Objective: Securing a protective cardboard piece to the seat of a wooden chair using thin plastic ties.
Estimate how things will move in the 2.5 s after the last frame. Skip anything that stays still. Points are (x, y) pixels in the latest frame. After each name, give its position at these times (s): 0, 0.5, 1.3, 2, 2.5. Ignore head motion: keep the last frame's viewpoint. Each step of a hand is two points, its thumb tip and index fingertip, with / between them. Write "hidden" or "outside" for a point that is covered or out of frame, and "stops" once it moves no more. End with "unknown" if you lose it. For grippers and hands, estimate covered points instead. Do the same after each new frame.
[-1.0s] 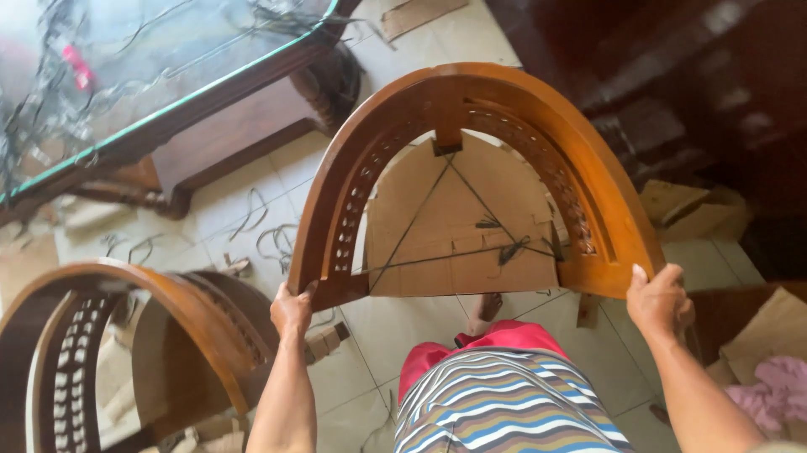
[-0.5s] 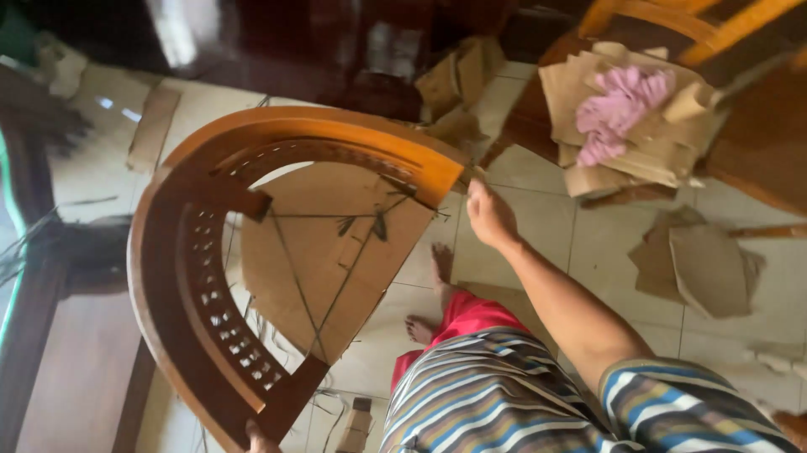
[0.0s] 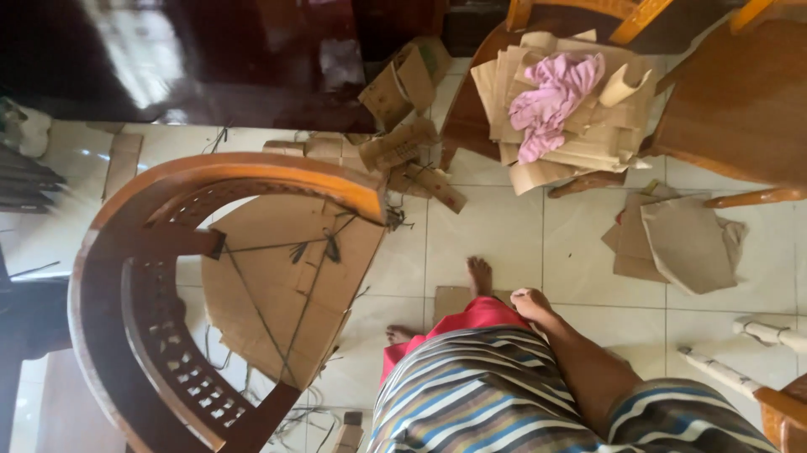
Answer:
crumpled pink cloth: (552, 99) (552, 99) (554, 101) (741, 76) (761, 82)
right hand: (512, 297)/(509, 297) (577, 209)/(573, 208) (565, 100)/(570, 98) (777, 87)/(789, 72) (675, 81)/(697, 60)

